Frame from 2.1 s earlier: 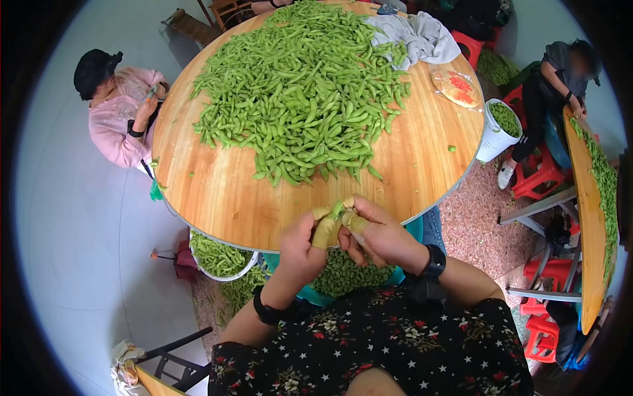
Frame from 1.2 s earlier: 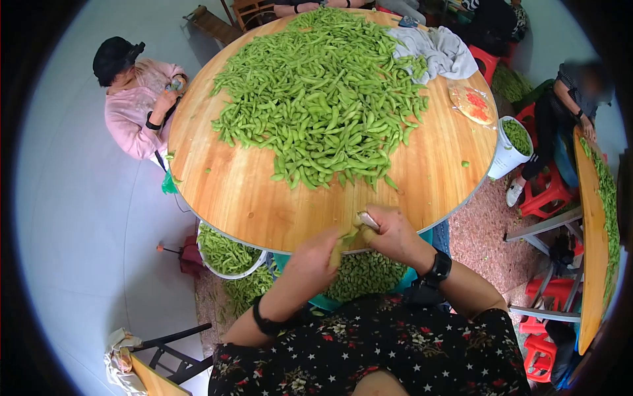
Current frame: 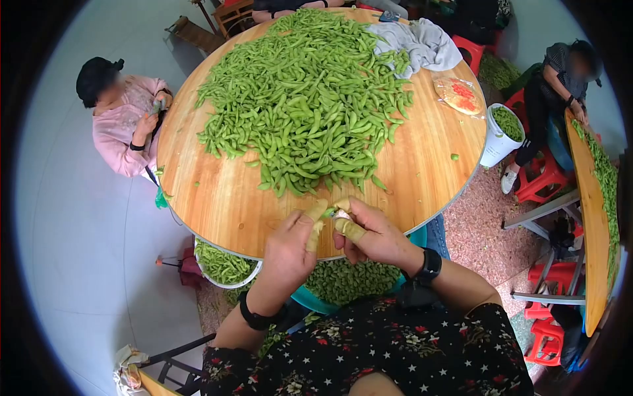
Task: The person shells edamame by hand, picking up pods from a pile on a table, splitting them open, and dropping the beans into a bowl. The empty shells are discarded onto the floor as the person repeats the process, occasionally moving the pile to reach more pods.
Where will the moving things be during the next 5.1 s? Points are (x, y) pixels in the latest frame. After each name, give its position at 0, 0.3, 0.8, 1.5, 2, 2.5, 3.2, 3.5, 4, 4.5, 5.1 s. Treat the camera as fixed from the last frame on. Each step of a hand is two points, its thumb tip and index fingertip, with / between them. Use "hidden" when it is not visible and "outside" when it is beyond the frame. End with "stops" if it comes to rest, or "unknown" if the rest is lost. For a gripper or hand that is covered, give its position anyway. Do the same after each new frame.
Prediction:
small metal blade: (341, 215) (342, 218) (349, 218) (359, 220) (353, 223) (360, 241) (363, 220) (361, 231) hidden hidden hidden
green edamame pod: (327, 213) (325, 216) (324, 235) (334, 239) (350, 247) (327, 239) (335, 225) (334, 228) (342, 232) (347, 247) (341, 236)
left hand: (316, 225)/(322, 202) (318, 226)/(316, 220) (323, 242)/(322, 234) (338, 246)/(337, 233) (353, 254)/(352, 239) (325, 242)/(324, 238) (327, 244)/(331, 232) (328, 235)/(332, 223) (331, 240)/(328, 237) (333, 254)/(331, 250) (325, 261)/(333, 252)
right hand: (338, 221)/(339, 225) (340, 221)/(342, 226) (351, 241)/(344, 230) (345, 229)/(339, 226) (335, 233)/(334, 228) (356, 249)/(352, 228) (350, 226)/(351, 233) (358, 235)/(363, 226) (357, 245)/(355, 234) (358, 243)/(360, 250) (343, 241)/(336, 243)

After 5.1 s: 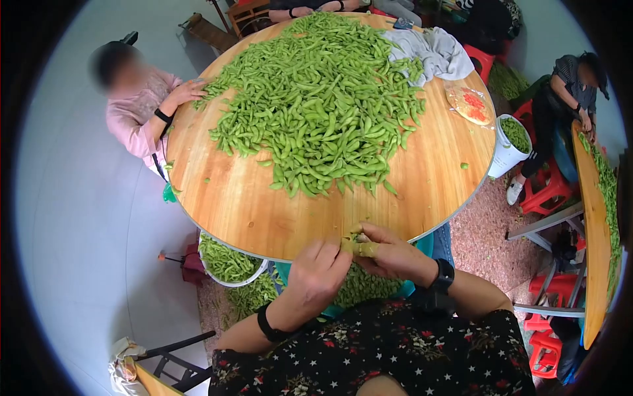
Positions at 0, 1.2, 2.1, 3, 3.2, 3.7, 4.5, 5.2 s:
small metal blade: hidden (364, 259) (377, 225) (376, 220) (375, 219) (373, 233) (384, 230) (382, 237)
green edamame pod: (353, 239) (356, 259) hidden hidden hidden hidden hidden hidden
green edamame pod: hidden hidden hidden (360, 210) (361, 210) (361, 225) (358, 246) (355, 252)
left hand: (336, 262)/(345, 253) (350, 276)/(356, 269) (319, 140)/(321, 132) (346, 228)/(355, 196) (349, 227)/(357, 195) (359, 238)/(359, 215) (348, 247)/(351, 236) (355, 255)/(357, 249)
right hand: (354, 243)/(347, 245) (362, 265)/(362, 261) (374, 235)/(357, 231) (374, 229)/(359, 220) (372, 227)/(358, 220) (369, 227)/(359, 229) (372, 241)/(368, 230) (366, 248)/(366, 236)

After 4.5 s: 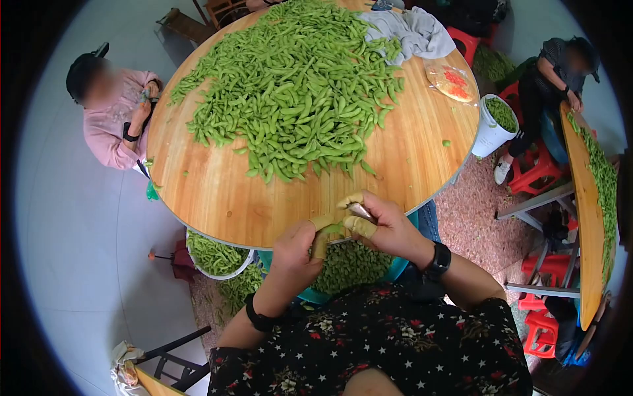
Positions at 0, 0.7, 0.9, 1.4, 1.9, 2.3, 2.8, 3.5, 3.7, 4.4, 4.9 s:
small metal blade: (360, 211) (358, 218) (359, 214) (357, 223) (368, 226) (363, 225) (357, 224) (357, 196) (356, 198) (357, 215) (364, 210)
green edamame pod: (334, 230) (332, 236) (330, 236) (332, 245) (346, 258) hidden hidden hidden hidden hidden hidden
green edamame pod: hidden hidden hidden hidden hidden hidden hidden (342, 192) (340, 191) (341, 206) (333, 214)
left hand: (324, 230)/(326, 219) (331, 238)/(333, 232) (333, 243)/(335, 237) (330, 245)/(331, 235) (346, 258)/(340, 257) (256, 296)/(250, 287) (326, 168)/(341, 160) (330, 213)/(335, 193) (333, 210)/(336, 184) (335, 218)/(334, 194) (328, 222)/(327, 212)
right hand: (348, 223)/(344, 211) (342, 231)/(341, 219) (342, 233)/(340, 223) (343, 235)/(342, 228) (355, 246)/(356, 247) (344, 214)/(341, 208) (357, 230)/(357, 232) (354, 203)/(344, 205) (351, 207)/(341, 201) (354, 209)/(341, 206) (354, 218)/(350, 210)

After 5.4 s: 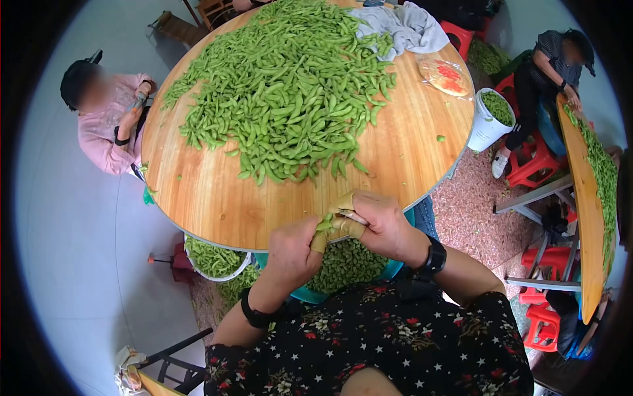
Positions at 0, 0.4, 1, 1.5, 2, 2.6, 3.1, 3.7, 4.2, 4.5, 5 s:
small metal blade: (351, 215) (359, 204) hidden hidden (353, 199) (350, 197) (352, 206) hidden hidden hidden (337, 201)
green edamame pod: (325, 223) (331, 232) (311, 203) (321, 203) (326, 201) (333, 204) (324, 213) hidden hidden hidden hidden
left hand: (323, 234)/(319, 232) (332, 242)/(329, 240) (306, 217)/(312, 200) (317, 223)/(317, 209) (326, 221)/(322, 205) (330, 226)/(327, 215) (322, 221)/(321, 217) (246, 245)/(249, 239) (286, 131)/(291, 126) (258, 178)/(250, 158) (313, 216)/(321, 191)
right hand: (338, 223)/(335, 211) (341, 219)/(336, 219) outside outside (333, 212)/(331, 213) (337, 219)/(342, 218) (331, 217)/(333, 210) (339, 273)/(340, 268) (349, 248)/(343, 252) (334, 219)/(333, 231) (333, 209)/(324, 202)

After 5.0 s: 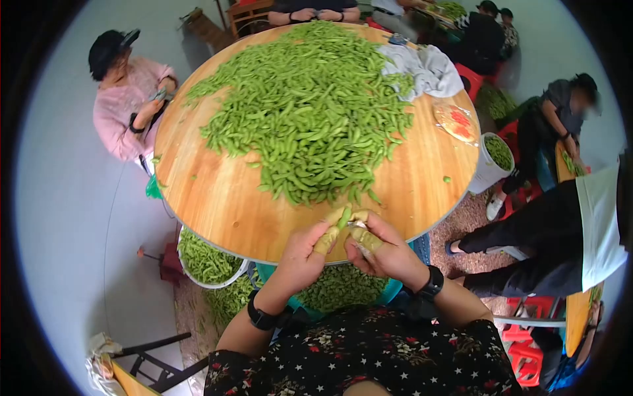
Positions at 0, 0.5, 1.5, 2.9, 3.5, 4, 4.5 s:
small metal blade: (357, 225) hidden hidden (373, 251) (375, 244) (377, 238) (367, 227)
green edamame pod: (344, 217) (348, 240) (360, 234) (358, 258) hidden hidden hidden
left hand: (334, 236)/(343, 214) (326, 247)/(330, 252) (352, 248)/(352, 237) (353, 264)/(356, 255) (270, 270)/(281, 253) (324, 141)/(322, 134) (344, 225)/(340, 220)
right hand: (354, 232)/(344, 225) (366, 249)/(354, 247) (366, 243)/(357, 246) (370, 259)/(375, 251) (357, 276)/(360, 271) (376, 249)/(362, 241) (368, 238)/(366, 226)

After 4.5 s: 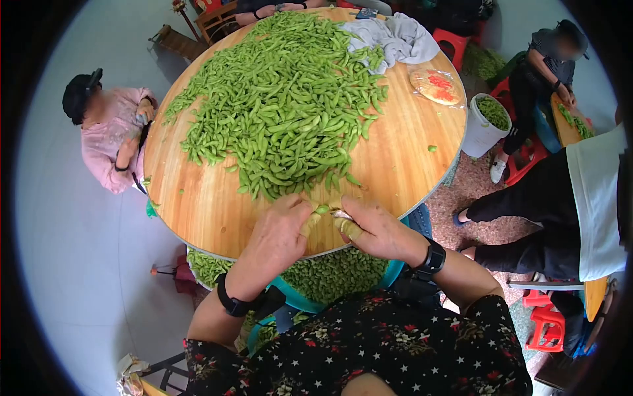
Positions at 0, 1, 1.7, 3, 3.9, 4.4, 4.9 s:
small metal blade: (340, 214) (347, 201) (347, 184) (336, 199) (345, 206) (344, 217) (349, 199)
green edamame pod: (322, 210) (337, 206) (334, 193) (322, 213) (316, 211) (321, 220) (322, 216)
left hand: (314, 216)/(310, 211) (319, 231)/(324, 215) (322, 214)/(326, 204) (315, 228)/(315, 214) (310, 213)/(315, 202) (314, 230)/(312, 226) (309, 226)/(315, 231)
right hand: (343, 226)/(339, 213) (343, 204)/(342, 214) (340, 200)/(339, 198) (331, 222)/(325, 204) (329, 217)/(328, 221) (327, 230)/(331, 219) (329, 206)/(328, 209)

